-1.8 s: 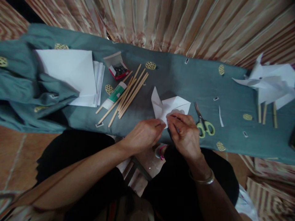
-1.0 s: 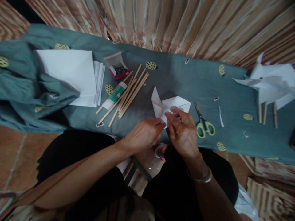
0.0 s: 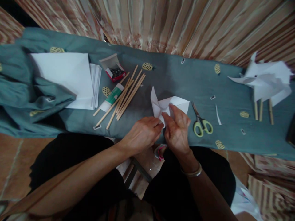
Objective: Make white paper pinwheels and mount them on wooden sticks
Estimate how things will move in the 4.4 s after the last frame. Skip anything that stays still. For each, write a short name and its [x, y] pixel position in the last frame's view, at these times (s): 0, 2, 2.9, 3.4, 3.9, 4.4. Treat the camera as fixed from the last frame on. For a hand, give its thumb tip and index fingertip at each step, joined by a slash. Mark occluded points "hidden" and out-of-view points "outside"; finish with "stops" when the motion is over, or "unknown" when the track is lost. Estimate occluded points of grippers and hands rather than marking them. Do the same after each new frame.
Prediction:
right hand: [166, 122]/[159, 113] [183, 123]/[184, 113] [173, 121]/[171, 120] [172, 121]/[170, 120] [170, 121]/[167, 120] [170, 121]/[167, 119]

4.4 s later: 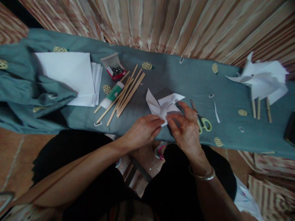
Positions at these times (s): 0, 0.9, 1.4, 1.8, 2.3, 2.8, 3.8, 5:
white paper pinwheel: [163, 109] [163, 109] [163, 109] [162, 109] [160, 111] [161, 111] [163, 111] [159, 102]
left hand: [161, 128]/[165, 126] [162, 129]/[165, 126] [161, 129]/[165, 127] [162, 129]/[165, 127] [150, 122]/[154, 119] [143, 114]/[148, 111] [163, 115]/[165, 106] [162, 107]/[158, 101]
right hand: [169, 118]/[166, 116] [169, 120]/[164, 116] [169, 121]/[161, 112] [171, 122]/[161, 112] [168, 124]/[158, 112] [168, 124]/[160, 112] [172, 123]/[163, 114] [165, 125]/[157, 104]

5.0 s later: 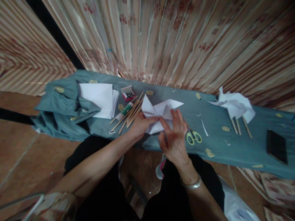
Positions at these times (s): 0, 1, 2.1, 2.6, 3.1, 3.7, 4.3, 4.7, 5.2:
white paper pinwheel: [159, 115] [167, 124] [170, 125] stops
left hand: [161, 119]/[159, 115] [165, 127]/[163, 122] [168, 129]/[166, 126] [169, 129]/[166, 127] [170, 129]/[167, 127] [169, 130]/[167, 128] [168, 133]/[166, 128] stops
right hand: [164, 133]/[158, 116] [168, 127]/[170, 116] [170, 129]/[171, 122] [171, 130]/[171, 124] stops

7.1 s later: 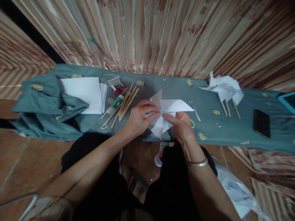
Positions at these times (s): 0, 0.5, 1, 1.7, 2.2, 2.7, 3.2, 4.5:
white paper pinwheel: [161, 112] [165, 112] [167, 112] [167, 111] [168, 111] [168, 111] [166, 115] [164, 117]
left hand: [159, 114]/[160, 114] [161, 115]/[164, 112] [161, 118]/[166, 115] [162, 119]/[166, 113] [162, 120]/[167, 114] [160, 117]/[165, 113] [160, 117]/[160, 115] [163, 120]/[160, 119]
right hand: [162, 114]/[163, 110] [165, 113]/[166, 110] [167, 113]/[166, 111] [167, 113]/[168, 111] [168, 113]/[168, 111] [169, 112]/[169, 110] [168, 117]/[168, 112] [166, 117]/[167, 112]

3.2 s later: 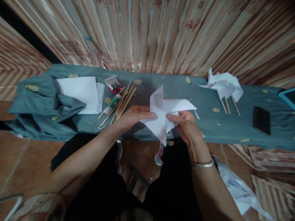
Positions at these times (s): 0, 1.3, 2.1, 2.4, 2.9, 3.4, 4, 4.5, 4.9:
white paper pinwheel: [164, 114] [162, 116] [161, 116] [161, 114] [156, 108] [160, 110] [161, 111] [161, 112] [160, 109]
left hand: [157, 116]/[158, 114] [160, 119]/[158, 118] [160, 118]/[158, 119] [160, 116]/[157, 116] [155, 110]/[154, 108] [159, 112]/[158, 110] [161, 115]/[159, 112] [163, 114]/[159, 112] [160, 111]/[157, 108]
right hand: [165, 115]/[165, 111] [163, 116]/[165, 111] [161, 117]/[164, 111] [161, 116]/[165, 110] [170, 124]/[171, 115] [167, 119]/[167, 118] [166, 117]/[166, 119] [165, 118]/[165, 119] [179, 112]/[179, 110]

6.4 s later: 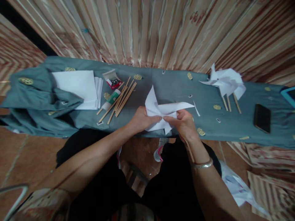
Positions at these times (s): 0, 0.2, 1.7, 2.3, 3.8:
white paper pinwheel: [163, 115] [163, 115] [162, 114] [162, 114] [153, 103]
left hand: [162, 119]/[160, 116] [162, 118]/[160, 116] [161, 118]/[160, 115] [161, 117]/[159, 115] [153, 106]/[151, 102]

